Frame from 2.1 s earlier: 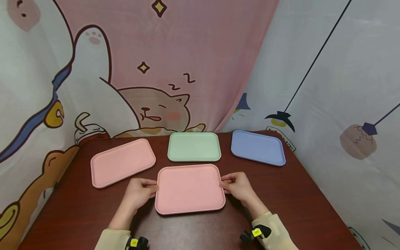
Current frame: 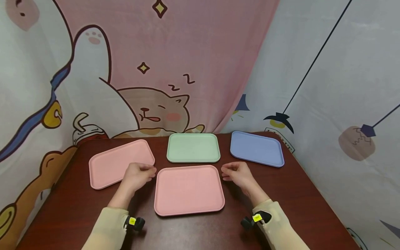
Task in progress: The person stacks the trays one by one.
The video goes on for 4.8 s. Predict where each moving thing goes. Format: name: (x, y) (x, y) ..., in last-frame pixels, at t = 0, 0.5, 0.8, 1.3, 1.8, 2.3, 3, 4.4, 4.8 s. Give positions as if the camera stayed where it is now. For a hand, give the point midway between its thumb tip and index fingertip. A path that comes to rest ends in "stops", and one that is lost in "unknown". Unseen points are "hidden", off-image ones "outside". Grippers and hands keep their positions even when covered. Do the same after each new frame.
left hand: (159, 169) (161, 162) (162, 158) (165, 153) (167, 152) (169, 150) (171, 150) (168, 149) (167, 150)
right hand: (227, 169) (227, 161) (228, 157) (228, 152) (226, 151) stops

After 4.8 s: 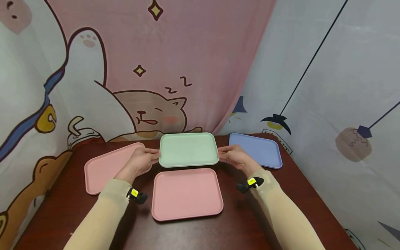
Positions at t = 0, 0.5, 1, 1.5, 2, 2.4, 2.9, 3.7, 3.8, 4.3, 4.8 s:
light green plastic tray: (189, 150) (189, 150) (189, 152) (188, 156) (188, 158) (187, 161) (188, 164) (187, 170) (187, 170) (188, 175) (189, 178)
left hand: (164, 153) (163, 154) (162, 156) (160, 160) (158, 162) (157, 165) (156, 170) (155, 176) (155, 177) (157, 180) (157, 183)
right hand: (221, 153) (223, 154) (225, 157) (225, 160) (226, 162) (227, 165) (228, 169) (227, 174) (227, 174) (228, 178) (228, 182)

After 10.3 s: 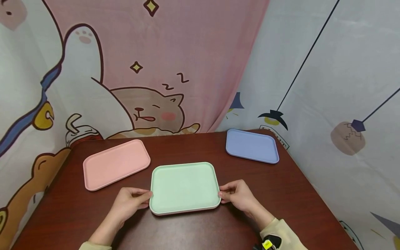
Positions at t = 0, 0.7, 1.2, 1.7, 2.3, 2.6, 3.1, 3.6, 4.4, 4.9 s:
left hand: (155, 194) (157, 194) (156, 194) (152, 191) (148, 183) (147, 179) (145, 172) (135, 168) (111, 169) (95, 171)
right hand: (222, 192) (222, 192) (222, 192) (226, 186) (229, 176) (229, 172) (225, 165) (215, 160) (191, 153) (177, 153)

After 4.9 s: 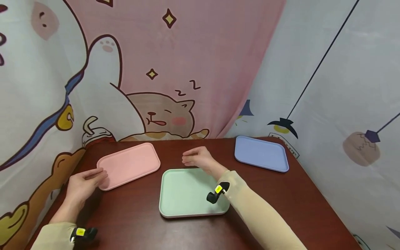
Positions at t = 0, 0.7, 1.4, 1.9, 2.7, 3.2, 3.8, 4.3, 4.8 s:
pink plastic tray: (129, 166) (129, 166) (129, 166) (129, 166) (129, 163) (129, 164) (137, 160) (149, 159) (161, 163)
left hand: (109, 171) (96, 176) (99, 176) (101, 177) (101, 172) (101, 172) (108, 167) (118, 164) (129, 167)
right hand: (187, 157) (174, 156) (164, 158) (163, 158) (164, 156) (165, 158) (174, 154) (186, 156) (198, 160)

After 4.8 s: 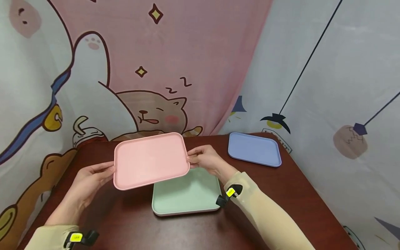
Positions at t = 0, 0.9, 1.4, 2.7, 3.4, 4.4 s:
pink plastic tray: (151, 161) (169, 163) (175, 164) (186, 172) (187, 176) (187, 183)
left hand: (120, 166) (138, 166) (143, 165) (155, 172) (156, 176) (157, 183)
right hand: (190, 158) (208, 163) (214, 166) (224, 176) (225, 180) (224, 186)

